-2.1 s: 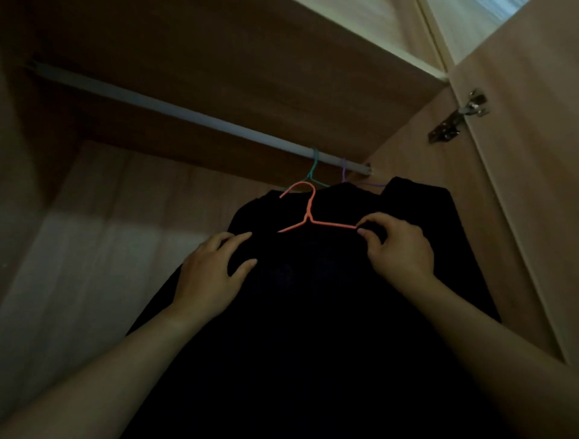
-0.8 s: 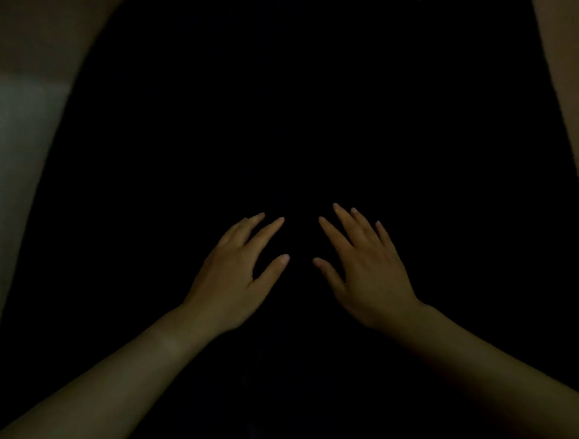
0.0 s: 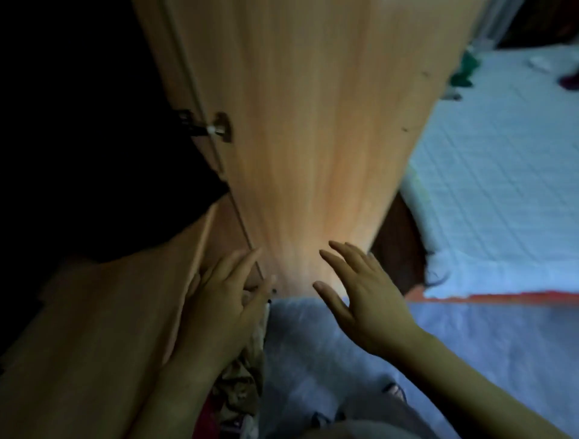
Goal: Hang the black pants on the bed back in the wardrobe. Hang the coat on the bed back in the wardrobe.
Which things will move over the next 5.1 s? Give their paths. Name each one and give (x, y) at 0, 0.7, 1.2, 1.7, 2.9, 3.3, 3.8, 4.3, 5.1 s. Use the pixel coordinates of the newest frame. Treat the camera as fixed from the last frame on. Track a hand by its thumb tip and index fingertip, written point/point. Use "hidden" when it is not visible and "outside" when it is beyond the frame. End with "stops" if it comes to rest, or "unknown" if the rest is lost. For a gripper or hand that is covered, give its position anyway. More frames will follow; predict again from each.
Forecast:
left hand: (271, 279)/(263, 246) outside outside outside outside outside outside outside outside
right hand: (315, 282)/(319, 256) outside outside outside outside outside outside outside outside

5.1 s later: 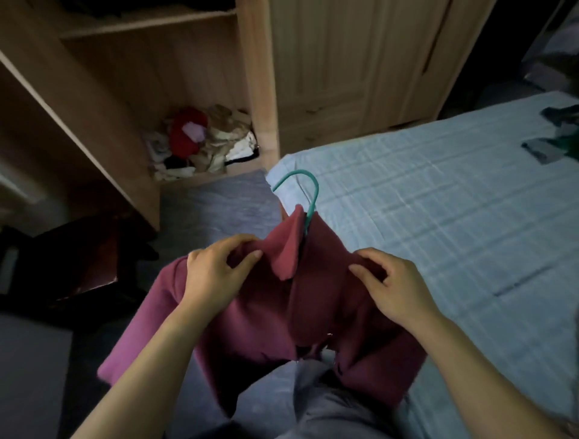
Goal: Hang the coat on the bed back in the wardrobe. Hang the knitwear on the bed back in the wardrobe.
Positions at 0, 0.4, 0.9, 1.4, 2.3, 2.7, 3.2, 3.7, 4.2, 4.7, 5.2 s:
maroon coat on a teal hanger: (299, 335) (243, 196) (164, 60) outside outside outside outside stops
left hand: (259, 250)/(255, 235) (179, 102)/(177, 106) outside outside outside outside outside outside (205, 48)/(224, 57) (264, 111)/(281, 128) (317, 218)/(334, 244)
right hand: (348, 268)/(348, 256) (246, 109)/(246, 104) outside outside outside outside outside outside (204, 52)/(221, 72) (248, 113)/(264, 147) (298, 236)/(307, 269)

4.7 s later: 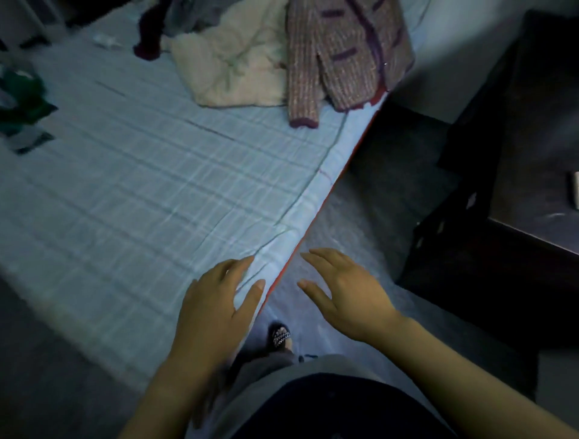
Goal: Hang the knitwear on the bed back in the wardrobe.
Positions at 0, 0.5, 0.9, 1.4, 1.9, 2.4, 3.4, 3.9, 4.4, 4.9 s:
tweed knit cardigan with purple trim: (348, 45) (348, 45) (348, 45) (348, 45) (348, 45) (349, 60) (380, 78) (375, 146) (329, 258) outside
left hand: (259, 279)/(252, 261) (353, 145)/(345, 147) (420, 56)/(411, 62) outside outside outside outside (422, 76)/(405, 85) (404, 241)/(388, 278) unknown
right hand: (299, 276)/(303, 257) (375, 153)/(383, 144) (431, 60)/(434, 56) outside outside outside outside (385, 49)/(378, 57) (330, 194)/(322, 220) unknown

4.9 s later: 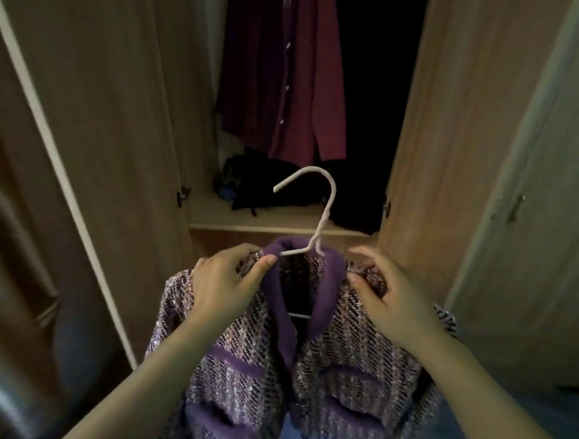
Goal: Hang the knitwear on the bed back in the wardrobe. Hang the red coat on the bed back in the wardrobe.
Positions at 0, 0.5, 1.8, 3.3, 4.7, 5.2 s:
tweed knit cardigan with purple trim: (303, 380) (289, 169) (263, 16) hidden hidden hidden
left hand: (272, 254)/(268, 255) (259, 88)/(257, 97) outside (342, 334)/(365, 343) unknown
right hand: (347, 277)/(343, 251) (318, 106)/(315, 99) outside (342, 364)/(358, 387) unknown

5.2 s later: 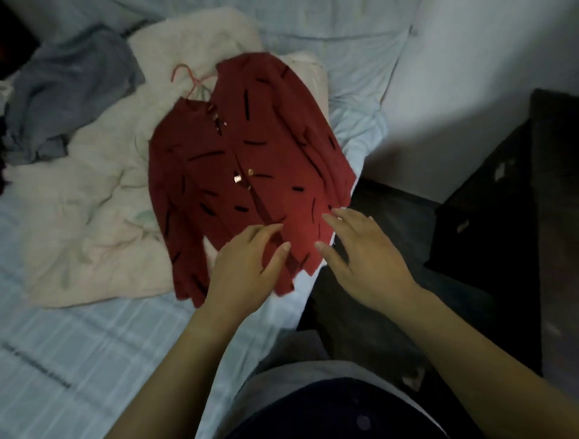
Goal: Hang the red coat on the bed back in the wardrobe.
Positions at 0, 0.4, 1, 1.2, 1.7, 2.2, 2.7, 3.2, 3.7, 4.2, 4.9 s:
red coat with black dashes: (249, 172) (249, 172) (262, 197) (262, 201) (263, 196) (282, 336) outside hidden hidden hidden hidden
left hand: (285, 244)/(281, 227) (234, 108)/(232, 111) (179, 96)/(174, 103) (183, 106)/(181, 114) (165, 109)/(159, 111) outside unknown
right hand: (319, 244)/(323, 217) (275, 98)/(275, 95) (228, 62)/(224, 55) (227, 64)/(222, 61) (203, 70)/(194, 76) (203, 355)/(187, 365) unknown

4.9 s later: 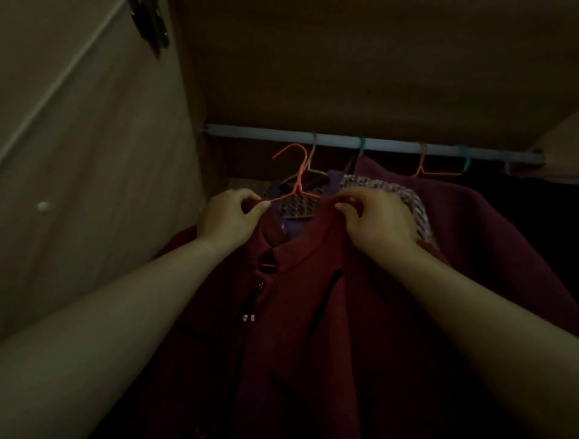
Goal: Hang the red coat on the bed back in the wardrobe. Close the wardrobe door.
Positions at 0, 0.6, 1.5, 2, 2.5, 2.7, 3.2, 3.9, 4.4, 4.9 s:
red coat with black dashes: (294, 335) (287, 268) outside outside outside outside outside hidden hidden hidden
left hand: (268, 201)/(263, 205) (251, 187)/(253, 180) (299, 411)/(286, 348) unknown
right hand: (338, 200)/(333, 194) (296, 166)/(296, 164) outside unknown

